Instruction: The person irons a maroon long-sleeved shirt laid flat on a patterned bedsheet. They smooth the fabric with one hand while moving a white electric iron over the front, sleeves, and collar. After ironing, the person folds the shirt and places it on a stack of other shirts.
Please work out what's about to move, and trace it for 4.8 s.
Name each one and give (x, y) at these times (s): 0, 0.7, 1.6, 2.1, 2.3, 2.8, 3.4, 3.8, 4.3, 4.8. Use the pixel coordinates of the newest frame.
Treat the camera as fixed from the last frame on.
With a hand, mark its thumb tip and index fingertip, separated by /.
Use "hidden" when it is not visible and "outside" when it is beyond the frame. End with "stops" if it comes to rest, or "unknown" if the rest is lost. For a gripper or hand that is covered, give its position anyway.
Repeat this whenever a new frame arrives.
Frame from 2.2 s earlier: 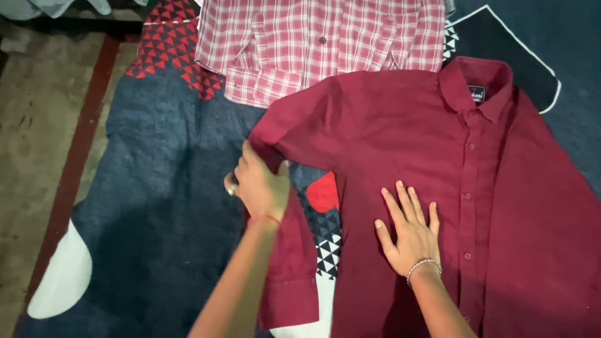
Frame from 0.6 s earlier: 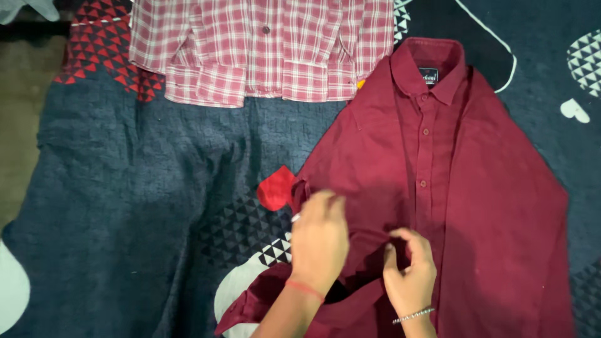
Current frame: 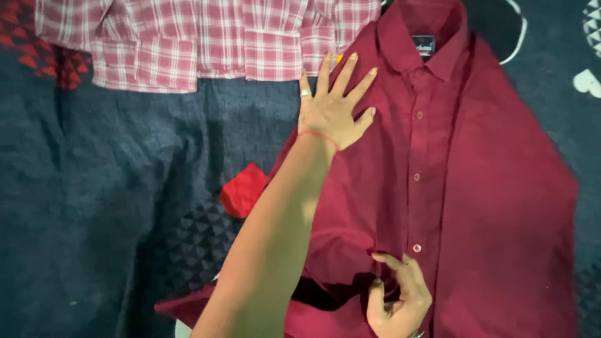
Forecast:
maroon long-sleeved shirt: (418, 230) (425, 255) (425, 277) (432, 314) (439, 303) (434, 260) (424, 253) (424, 253) (437, 306) (429, 326)
left hand: (370, 111)/(370, 71) outside outside outside outside (320, 203)/(307, 160) outside outside outside outside
right hand: (381, 280)/(382, 255) (390, 335)/(403, 298) outside outside outside outside/(358, 320) outside/(349, 327) outside/(348, 335) outside outside

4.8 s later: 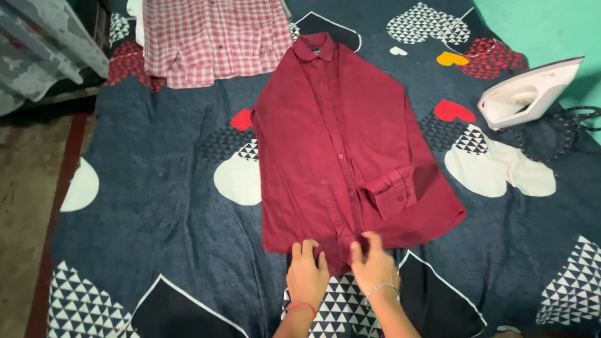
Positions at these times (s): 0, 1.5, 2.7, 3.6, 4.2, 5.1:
white electric iron: (526, 96) (526, 96) (526, 96) (526, 96) (526, 96) (441, 139)
left hand: (322, 251)/(315, 241) (388, 240)/(378, 225) (379, 216)/(363, 189) (414, 128)/(402, 108) (408, 160)/(402, 140) (393, 153)/(383, 135)
right hand: (356, 247)/(367, 237) (406, 236)/(407, 222) (395, 172)/(398, 152) (392, 179)/(397, 160) (421, 188)/(419, 175) (450, 131)/(454, 134)

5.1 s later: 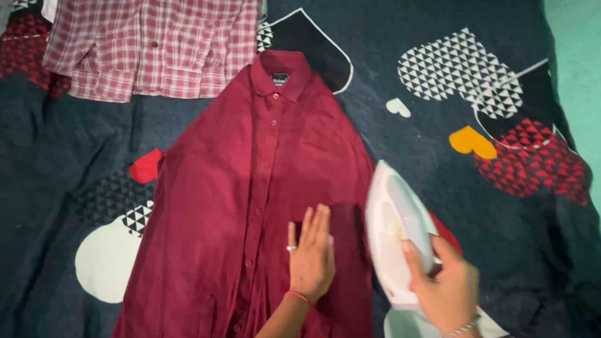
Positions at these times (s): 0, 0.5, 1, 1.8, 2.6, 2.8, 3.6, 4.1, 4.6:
white electric iron: (399, 235) (346, 130) (321, 108) (301, 133) (276, 144) (265, 140) (277, 100) (275, 108) (268, 111)
left hand: (328, 237)/(322, 207) (302, 208)/(294, 180) (301, 203)/(289, 175) (295, 212)/(279, 174) (253, 197)/(234, 169) (255, 195)/(234, 169) stops
right hand: (403, 244)/(413, 243) (354, 114)/(355, 119) (327, 88)/(329, 97) (310, 109)/(311, 117) (286, 133)/(289, 136) (271, 124)/(276, 124) (281, 89)/(283, 85) (279, 94)/(284, 94) (272, 96)/(278, 102)

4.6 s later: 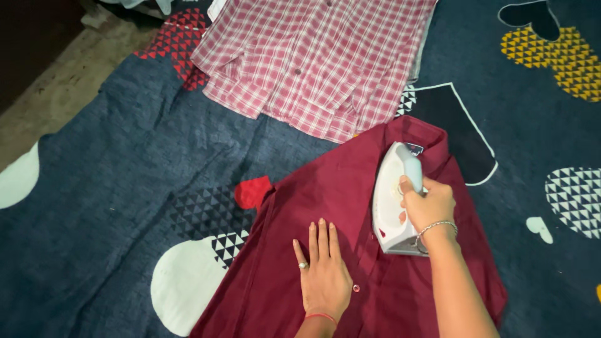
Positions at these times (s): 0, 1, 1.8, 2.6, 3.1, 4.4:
white electric iron: (399, 199) (438, 172) (409, 149) (446, 181) (437, 232) (494, 292)
left hand: (340, 262)/(328, 226) (342, 262)/(330, 221) (340, 259)/(328, 223) (340, 262)/(329, 222) (334, 266)/(329, 230) (411, 337)/(413, 299)
right hand: (403, 180)/(404, 185) (461, 147)/(458, 155) (417, 126)/(421, 126) (468, 172)/(465, 168) (454, 213)/(452, 210) (515, 282)/(517, 276)

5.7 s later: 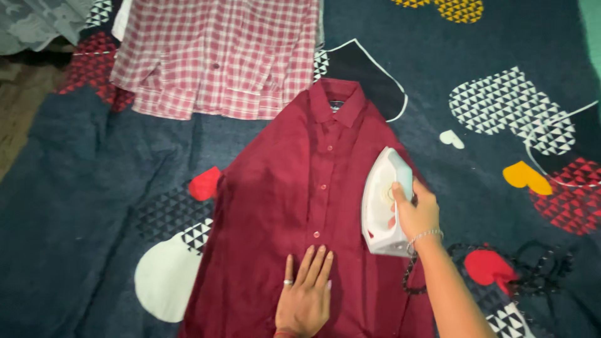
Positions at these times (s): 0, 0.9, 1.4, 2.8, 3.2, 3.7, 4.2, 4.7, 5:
white electric iron: (388, 203) (377, 307) (388, 289) outside (329, 304) (323, 290) outside outside outside
left hand: (328, 286)/(328, 255) (319, 290)/(332, 260) (320, 289)/(332, 260) (306, 277)/(313, 248) (282, 288)/(285, 249) (274, 275)/(276, 244) stops
right hand: (394, 187)/(392, 187) (382, 312)/(397, 283) (396, 281)/(397, 265) outside (330, 302)/(360, 282) (325, 287)/(351, 269) outside outside outside/(479, 336)

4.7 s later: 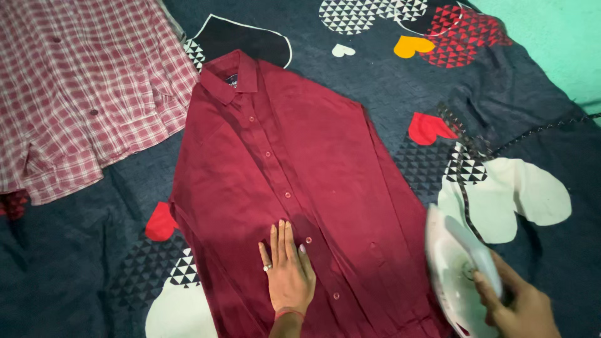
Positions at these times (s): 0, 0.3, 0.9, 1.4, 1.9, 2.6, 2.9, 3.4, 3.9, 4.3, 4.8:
white electric iron: (460, 277) (449, 199) (292, 242) (209, 165) (199, 171) (188, 202) (232, 180) (218, 150) (207, 147) (244, 231) (256, 270)
left hand: (302, 249)/(286, 225) (305, 251)/(288, 228) (224, 269)/(201, 248) (235, 269)/(206, 250) (232, 268)/(198, 249) (223, 275)/(193, 255) (228, 268)/(200, 249) (224, 269)/(198, 249) (223, 266)/(198, 247) (226, 267)/(199, 247) (227, 276)/(207, 254)
right hand: (468, 271)/(484, 253) (458, 187)/(466, 174) (291, 234)/(298, 202) (194, 155)/(196, 144) (189, 159)/(188, 145) (178, 196)/(169, 175) (229, 173)/(230, 150) (203, 135)/(205, 129) (194, 132)/(194, 123) (248, 231)/(244, 206) (259, 270)/(251, 241)

